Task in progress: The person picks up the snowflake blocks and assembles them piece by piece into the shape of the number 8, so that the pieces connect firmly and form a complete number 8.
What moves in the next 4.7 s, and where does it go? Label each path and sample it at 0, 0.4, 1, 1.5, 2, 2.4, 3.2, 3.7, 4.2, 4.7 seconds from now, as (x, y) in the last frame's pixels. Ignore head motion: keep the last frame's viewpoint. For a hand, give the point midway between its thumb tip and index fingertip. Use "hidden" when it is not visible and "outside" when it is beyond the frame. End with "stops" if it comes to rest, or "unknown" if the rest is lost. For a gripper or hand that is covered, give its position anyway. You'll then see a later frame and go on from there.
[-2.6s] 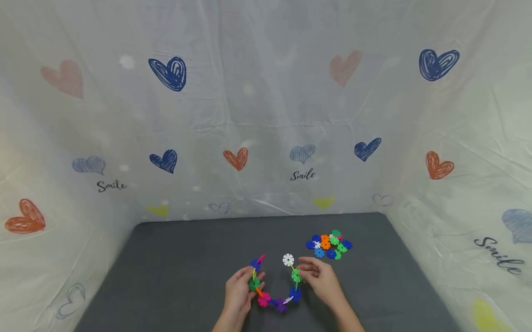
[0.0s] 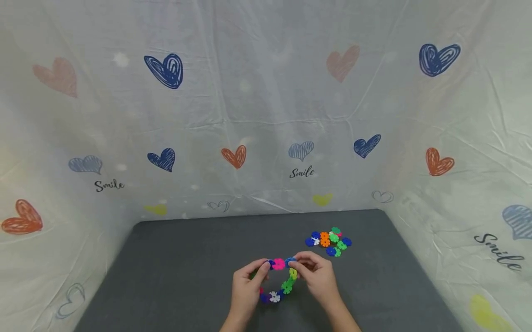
multicolored snowflake block assembly: (276, 281) (279, 284) (292, 295) (290, 298) (290, 301) (289, 302) (281, 302) stops
light blue snowflake block: (291, 260) (291, 263) (285, 264) (277, 272) (278, 276) (275, 277) (267, 276) (269, 279) (269, 279) (263, 275)
dark blue snowflake block: (331, 251) (331, 251) (331, 251) (331, 251) (332, 255) (316, 261) (278, 276) (277, 277) (278, 276) (270, 273)
left hand: (268, 263) (273, 266) (274, 274) (266, 274) (273, 277) (272, 277) (265, 278) (267, 280) (267, 280) (269, 273)
right hand: (290, 262) (290, 267) (305, 255) (326, 251) (327, 254) (321, 261) (278, 276) (275, 278) (276, 277) (283, 281)

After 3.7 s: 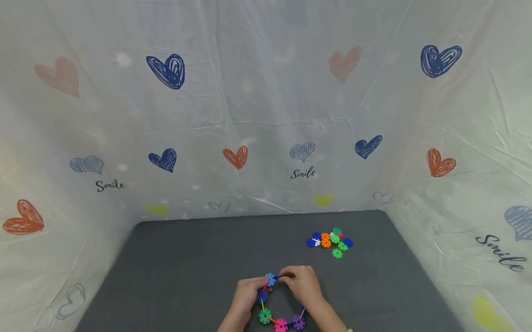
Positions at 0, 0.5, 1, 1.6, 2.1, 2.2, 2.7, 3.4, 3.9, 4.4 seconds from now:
multicolored snowflake block assembly: (282, 302) (284, 302) (280, 301) (279, 301) (279, 299) (281, 295) (283, 281) (283, 288) (272, 278) (274, 276)
light blue snowflake block: (270, 279) (271, 279) (264, 276) (264, 278) (266, 276) (266, 273) hidden hidden (253, 266) (254, 267)
dark blue snowflake block: (278, 278) (279, 277) (272, 273) (273, 276) (274, 274) (275, 270) (280, 262) (278, 266) (259, 262) (261, 262)
left hand: (268, 281) (268, 281) (270, 274) (271, 278) (272, 273) (272, 270) (274, 264) (274, 264) (246, 261) (272, 274)
right hand: (276, 278) (277, 278) (285, 282) (282, 279) (283, 272) (284, 268) (285, 260) (283, 264) (294, 275) (307, 269)

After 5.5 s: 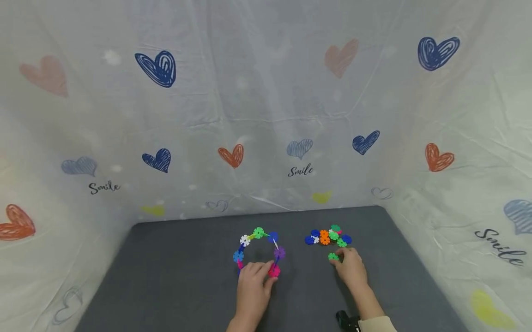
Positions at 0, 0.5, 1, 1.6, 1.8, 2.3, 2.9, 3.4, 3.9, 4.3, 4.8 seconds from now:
multicolored snowflake block assembly: (258, 255) (264, 248) (268, 253) (264, 269) (254, 274) stops
light blue snowflake block: (238, 256) (243, 248) (247, 250) (243, 274) (234, 280) (235, 281) (234, 282) (233, 281) (236, 274) (238, 270) (234, 276)
dark blue snowflake block: (241, 248) (247, 240) (251, 243) (248, 267) (237, 273) (238, 274) (238, 274) (236, 273) (240, 265) (242, 264) (238, 268)
green snowflake block: (332, 256) (293, 266) (287, 268) (284, 276) (277, 278) (279, 283) (279, 284) (274, 271) (273, 273) stops
dark blue snowflake block: (347, 239) (347, 239) (347, 239) (347, 239) (347, 239) (347, 239) (346, 242) (312, 257) (282, 272) (281, 277) (280, 279)
left hand: (274, 272) (278, 268) (280, 272) (277, 283) (272, 286) (277, 281) (278, 289) (270, 274) (268, 273) (271, 276) (270, 278)
right hand: (332, 259) (296, 267) (289, 270) (287, 274) (305, 260) (346, 240) (346, 242) (311, 256) (281, 269) (278, 273) (278, 273)

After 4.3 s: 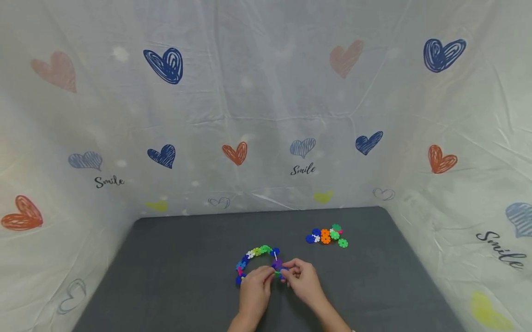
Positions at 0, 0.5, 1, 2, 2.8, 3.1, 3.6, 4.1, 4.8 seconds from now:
multicolored snowflake block assembly: (258, 268) (255, 270) (249, 276) (250, 277) (263, 253) (258, 252) (256, 258) (255, 264) (269, 267)
light blue snowflake block: (240, 267) (236, 271) (227, 282) (229, 285) (235, 269) (237, 262) (234, 265) (233, 270) (252, 274)
dark blue snowflake block: (244, 260) (240, 264) (229, 274) (230, 277) (236, 261) (238, 253) (236, 256) (236, 262) (253, 268)
green snowflake block: (277, 274) (276, 273) (270, 273) hidden (274, 259) (274, 257) (275, 262) (276, 267) (280, 272)
dark blue snowflake block: (283, 274) (281, 275) (275, 270) (277, 268) (281, 253) (283, 252) (284, 257) (284, 262) (288, 267)
green snowflake block: (343, 243) (343, 243) (343, 243) (325, 257) (293, 258) (292, 255) (292, 260) (291, 265) (296, 267)
left hand: (273, 273) (272, 274) (267, 276) (275, 269) (280, 253) (279, 250) (279, 255) (278, 261) (281, 263)
right hand: (279, 270) (279, 270) (319, 250) (322, 260) (289, 260) (290, 258) (290, 261) (288, 267) (286, 269)

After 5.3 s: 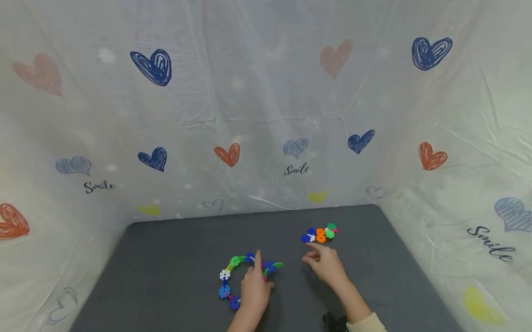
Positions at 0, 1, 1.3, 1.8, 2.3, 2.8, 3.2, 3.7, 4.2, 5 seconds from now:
multicolored snowflake block assembly: (246, 279) (242, 282) (246, 280) (247, 279) (248, 280) (255, 296) (261, 295) (261, 297) (259, 297) (256, 299)
green snowflake block: (278, 265) (278, 269) (280, 260) (280, 257) (281, 258) (273, 260) (267, 261) (266, 264) hidden hidden
green snowflake block: (330, 233) (319, 247) (296, 256) (287, 258) (286, 261) (268, 252) (271, 254) (271, 256) (272, 259) (273, 262)
orange snowflake block: (321, 238) (321, 238) (321, 238) (321, 238) (321, 238) (321, 238) (319, 240) (291, 251) (281, 259) (282, 263)
left hand: (265, 268) (274, 268) (277, 261) (276, 258) (278, 260) (263, 258) (266, 256) (267, 257) (269, 259) (270, 261)
right hand: (303, 251) (319, 247) (297, 253) (285, 255) (285, 256) (312, 244) (318, 244) (292, 254) (281, 261) (279, 265)

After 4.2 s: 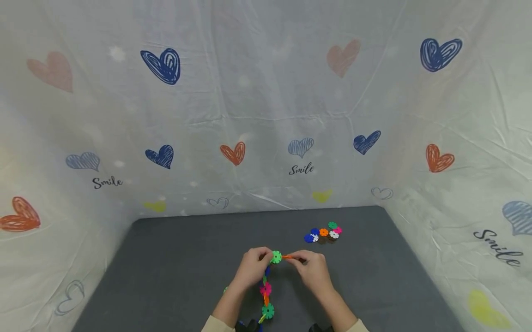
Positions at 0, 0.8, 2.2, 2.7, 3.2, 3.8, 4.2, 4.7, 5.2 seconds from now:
multicolored snowflake block assembly: (263, 295) (260, 297) (265, 292) (268, 286) (271, 286) (274, 277) (279, 275) (280, 276) (280, 280)
light blue snowflake block: hidden hidden hidden (276, 320) (281, 318) (285, 300) hidden hidden hidden
green snowflake block: (265, 280) hidden (265, 276) (271, 267) (273, 267) (274, 263) hidden hidden hidden
dark blue snowflake block: (267, 272) hidden (263, 267) (264, 261) (265, 262) (268, 258) hidden hidden hidden
green snowflake block: (276, 257) (277, 260) (267, 251) (262, 244) (261, 242) (262, 243) (273, 250) stops
orange snowflake block: (286, 257) (286, 261) (276, 247) (268, 236) (267, 237) (270, 238) (283, 246) stops
white snowflake block: (334, 234) (334, 234) hidden (333, 235) (331, 238) (321, 235) (295, 240) stops
left hand: (273, 257) (274, 260) (262, 252) (259, 242) (266, 241) (270, 242) (280, 248) (283, 253) (283, 255)
right hand: (285, 260) (283, 264) (316, 238) (330, 238) (330, 239) (319, 238) (297, 240) (295, 240) (293, 244)

